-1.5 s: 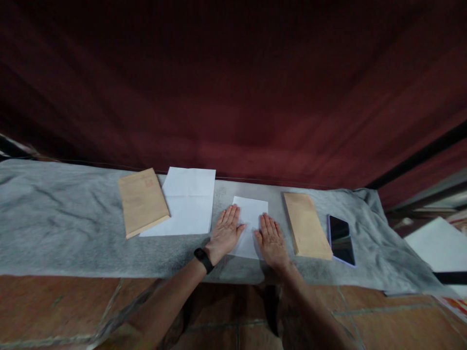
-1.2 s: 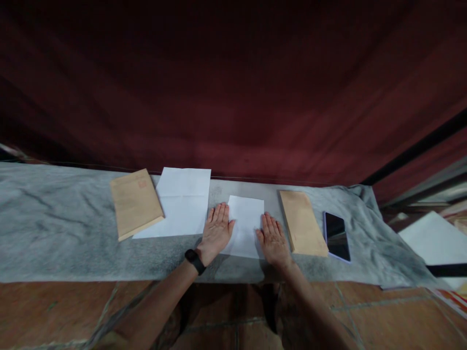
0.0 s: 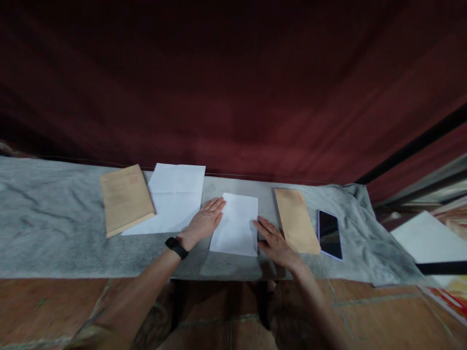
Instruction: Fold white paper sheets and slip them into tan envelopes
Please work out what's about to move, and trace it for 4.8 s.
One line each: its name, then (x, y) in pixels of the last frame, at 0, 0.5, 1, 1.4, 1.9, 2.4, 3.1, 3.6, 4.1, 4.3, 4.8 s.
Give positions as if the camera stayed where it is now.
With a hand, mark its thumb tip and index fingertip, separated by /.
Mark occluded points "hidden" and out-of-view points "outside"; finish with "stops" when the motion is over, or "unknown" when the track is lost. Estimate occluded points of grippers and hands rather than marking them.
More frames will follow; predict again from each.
folded white paper sheet: (236, 225) (241, 209) (238, 213) (238, 215) (233, 211) (233, 211) (234, 215) (234, 217) (237, 208) (239, 210) (237, 215)
left hand: (221, 214)/(226, 203) (212, 217)/(224, 213) (220, 217)/(217, 223) (224, 218)/(224, 209) (241, 227)/(243, 213) (242, 228)/(243, 214) (238, 241)/(240, 225) (237, 242)/(239, 227) (239, 222)/(242, 209) (237, 221)/(238, 207) (223, 227)/(219, 211)
right hand: (264, 244)/(254, 224) (260, 221)/(255, 222) (255, 222)/(256, 224) (253, 223)/(254, 211) (246, 223)/(248, 209) (248, 218)/(252, 206) (249, 218)/(256, 206) (249, 218)/(256, 206) (242, 219)/(242, 209) (241, 221)/(244, 208) (254, 225)/(257, 211)

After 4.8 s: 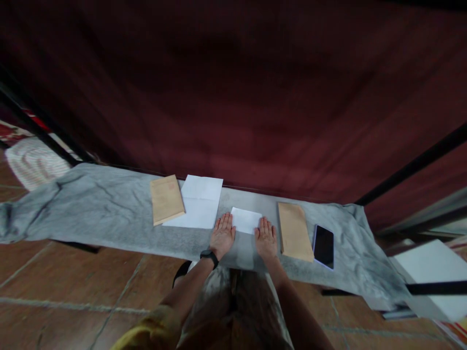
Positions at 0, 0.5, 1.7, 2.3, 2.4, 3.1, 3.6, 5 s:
folded white paper sheet: (245, 221) (246, 219) (245, 219) (248, 220) (248, 221) (245, 224) (241, 231) (242, 232)
left hand: (233, 229)/(231, 216) (243, 228)/(243, 217) (252, 222)/(251, 213) (242, 217)/(243, 210) (242, 215)/(246, 211) (239, 216)/(244, 213) (232, 240)/(241, 235) (243, 237)/(241, 224)
right hand: (258, 230)/(261, 220) (250, 236)/(250, 225) (252, 235)/(256, 224) (253, 235)/(257, 223) (253, 234)/(257, 223) (256, 233)/(258, 223) (267, 234)/(266, 224) (252, 238)/(255, 226)

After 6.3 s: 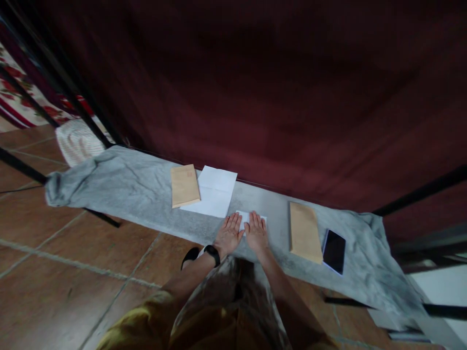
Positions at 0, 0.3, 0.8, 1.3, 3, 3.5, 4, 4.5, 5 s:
tan envelope with red stamp box: (185, 186) (185, 186) (185, 186) (185, 186) (219, 231) (224, 239) (233, 242) (238, 241) (232, 241)
left hand: (243, 231)/(241, 217) (243, 231)/(241, 217) (251, 230)/(249, 216) (256, 228)/(252, 215) (233, 252)/(226, 253) (237, 258)/(238, 257) (242, 262)/(247, 233) (240, 256)/(251, 229) (232, 254)/(244, 228)
right hand: (247, 225)/(250, 215) (256, 226)/(261, 216) (263, 230)/(266, 220) (262, 231)/(266, 220) (247, 241)/(245, 232) (246, 253)/(242, 244) unknown

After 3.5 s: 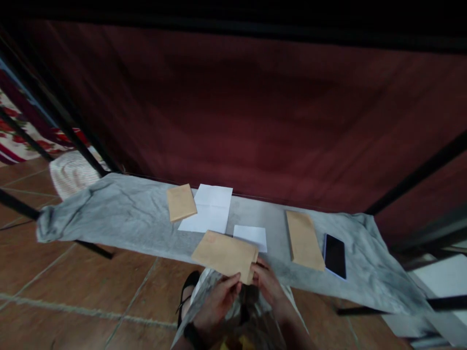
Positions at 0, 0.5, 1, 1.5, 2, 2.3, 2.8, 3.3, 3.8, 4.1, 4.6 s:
folded white paper sheet: (250, 237) (250, 237) (250, 237) (250, 237) (248, 239) (251, 247) (264, 232) (263, 244) stops
tan envelope with red stamp box: (225, 256) (235, 258) (241, 256) (235, 257) (219, 279) (213, 270) (224, 260) (222, 263) (225, 263) (227, 260) (237, 254)
left hand: (240, 274)/(240, 274) (245, 279)/(248, 247) (243, 272)/(251, 243) (234, 271)/(244, 242) (211, 297)/(221, 262) (210, 288)/(213, 253) (224, 275)/(221, 243) (222, 279)/(222, 245) (225, 280)/(224, 245) (226, 278)/(227, 243) (235, 272)/(238, 237)

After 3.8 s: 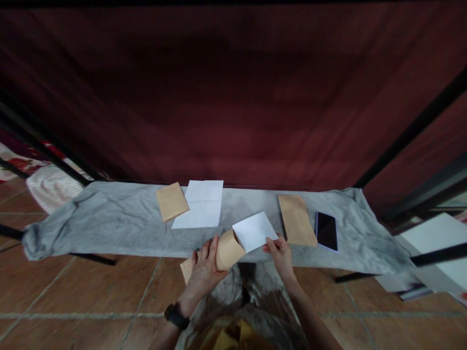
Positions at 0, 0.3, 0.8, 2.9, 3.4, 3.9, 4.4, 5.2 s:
tan envelope with red stamp box: (218, 254) (220, 251) (228, 244) (245, 219) stops
left hand: (221, 270)/(216, 237) (222, 267)/(219, 235) (229, 261)/(229, 228) (240, 227)/(239, 215) (249, 235)/(252, 223) (255, 212)/(253, 202) (254, 220)/(256, 210) (245, 246)/(252, 236)
right hand: (268, 239)/(269, 241) (269, 238)/(271, 241) (262, 240)/(261, 241) (269, 238)/(267, 232) (255, 242)/(251, 230) (254, 240)/(252, 229) (254, 241)/(252, 230) (247, 215)/(247, 206)

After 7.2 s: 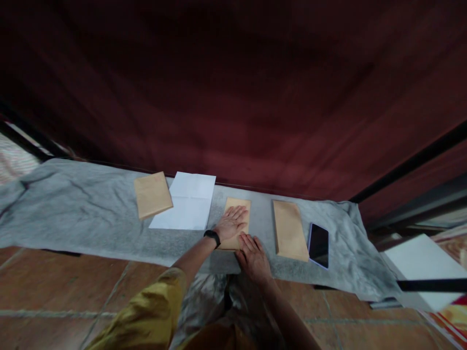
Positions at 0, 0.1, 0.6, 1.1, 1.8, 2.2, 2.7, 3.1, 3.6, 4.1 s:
tan envelope with red stamp box: (235, 223) (235, 223) (235, 223) (235, 223) (235, 223) (235, 223) (235, 223) (235, 223) (235, 222) (257, 218)
left hand: (245, 225)/(248, 213) (243, 227)/(248, 217) (236, 243)/(242, 233) (225, 245)/(231, 234) (231, 249)/(238, 235) (242, 259)/(241, 239) (223, 249)/(221, 233) (224, 247)/(225, 233) (224, 242)/(222, 225) (240, 238)/(235, 226)
right hand: (238, 252)/(237, 238) (238, 252)/(237, 239) (240, 251)/(236, 240) (243, 252)/(237, 240) (239, 265)/(238, 249) (242, 265)/(237, 249) (239, 264)/(238, 247) (238, 262)/(237, 246) (235, 247)/(236, 232) (256, 236)/(244, 230)

